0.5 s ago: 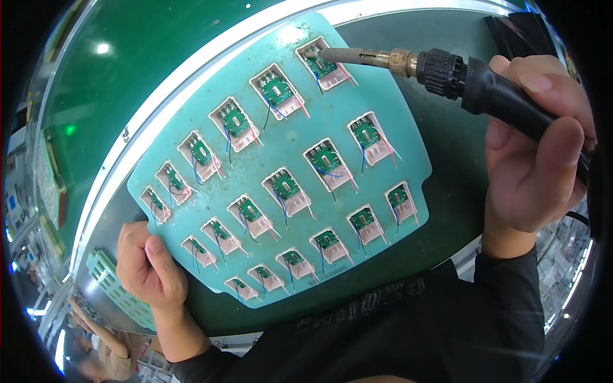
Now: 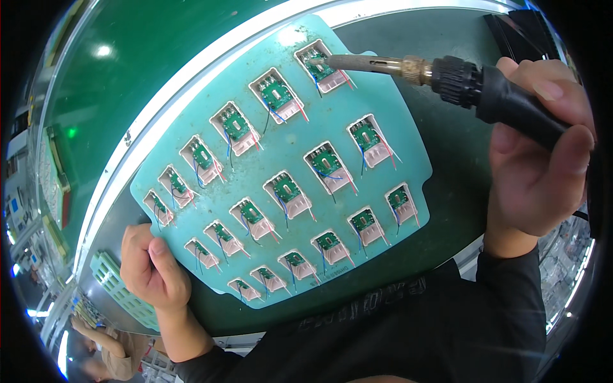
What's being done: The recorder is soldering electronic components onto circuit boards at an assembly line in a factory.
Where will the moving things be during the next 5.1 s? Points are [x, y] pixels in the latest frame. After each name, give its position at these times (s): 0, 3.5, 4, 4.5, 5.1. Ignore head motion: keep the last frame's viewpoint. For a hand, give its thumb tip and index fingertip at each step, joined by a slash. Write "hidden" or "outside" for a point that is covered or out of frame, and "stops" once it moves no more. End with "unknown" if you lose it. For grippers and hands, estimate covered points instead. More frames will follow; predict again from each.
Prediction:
black-handled soldering iron: [469, 84] hidden hidden [484, 67] [457, 128]
teal cover plate with rectangular cutouts: [287, 174] [251, 190] [275, 190] [284, 179] [293, 178]
left hand: [155, 234]/[162, 239] [148, 245]/[152, 237] [156, 248]/[158, 243] [165, 229]/[165, 231] [168, 231]/[166, 231]

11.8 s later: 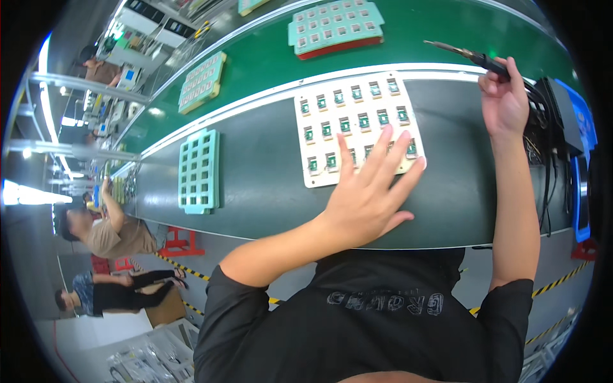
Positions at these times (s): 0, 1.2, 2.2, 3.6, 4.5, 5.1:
black-handled soldering iron: [477, 59] [498, 85] [476, 86] [470, 93] [468, 85] [469, 87]
cream tray of circuit boards: [356, 127] [303, 94] [307, 59] stops
left hand: [404, 215]/[416, 161] [305, 136]/[288, 98] [310, 101]/[308, 93] [300, 105]/[300, 99] [292, 102]/[290, 96] [289, 103]/[287, 95]
right hand: [512, 63]/[499, 62] [526, 96]/[515, 93] [507, 86]/[499, 88] [503, 91]/[491, 86] [499, 85]/[485, 83] [493, 85]/[480, 80]

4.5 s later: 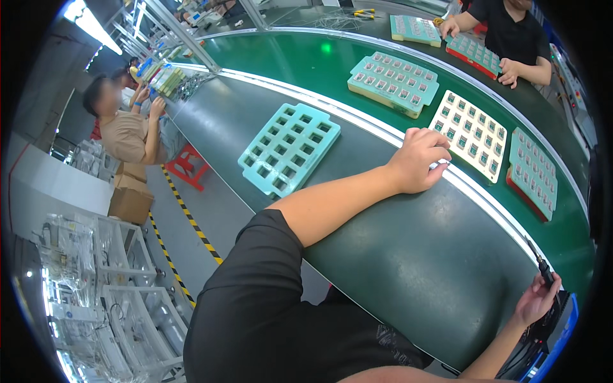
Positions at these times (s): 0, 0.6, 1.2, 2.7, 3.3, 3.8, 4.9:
black-handled soldering iron: [542, 264] [542, 268] [527, 256] [514, 231] stops
left hand: [442, 168]/[447, 162] [435, 163]/[442, 156] [423, 156]/[428, 150] [397, 138]/[401, 132] [397, 138]/[401, 133] [397, 140]/[401, 136] [391, 135]/[393, 131]
right hand: [557, 282]/[552, 273] [555, 280]/[552, 270] [545, 272]/[540, 265] [530, 238]/[524, 238] [532, 237]/[525, 237] [534, 238]/[527, 235] [534, 247]/[530, 238]

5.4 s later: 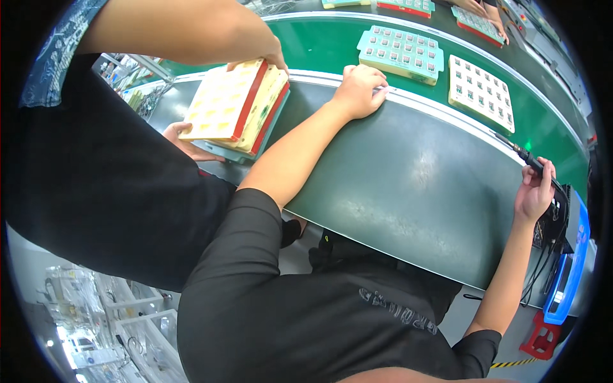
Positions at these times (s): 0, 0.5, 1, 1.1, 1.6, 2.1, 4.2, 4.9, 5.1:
black-handled soldering iron: [526, 157] [514, 154] [513, 158] [511, 158] [509, 157] [512, 159] [484, 142] [475, 136] [471, 134]
left hand: [385, 93]/[385, 89] [379, 91]/[379, 86] [377, 94]/[378, 90] [374, 95]/[376, 91] [372, 96]/[373, 92] [371, 93]/[371, 90] [350, 88]/[352, 82] [344, 87]/[348, 81] [343, 87]/[346, 81]
right hand: [549, 166]/[540, 159] [538, 162]/[532, 161] [535, 163]/[529, 163] [532, 162]/[527, 163] [532, 161]/[525, 162] [525, 159]/[522, 162] [502, 143]/[495, 145] unknown

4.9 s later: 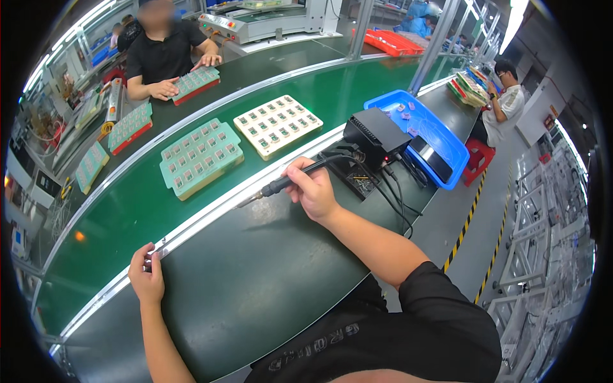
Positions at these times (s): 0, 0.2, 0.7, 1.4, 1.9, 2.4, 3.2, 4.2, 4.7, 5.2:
black-handled soldering iron: [277, 186] [273, 188] [266, 192] [257, 196] [251, 198] [249, 199] [247, 201] [250, 195] [269, 166] [296, 164]
circuit board tray with teal cover: hidden hidden hidden hidden hidden hidden [79, 126] [160, 209] [186, 247] [204, 284]
left hand: [153, 254]/[151, 245] [152, 254]/[150, 247] [149, 255]/[148, 248] [145, 256]/[146, 253] [143, 257]/[144, 257] [141, 258]/[142, 258] [140, 261]/[136, 253] [140, 197]/[119, 202] [178, 223]/[155, 199] [145, 255]/[143, 225]

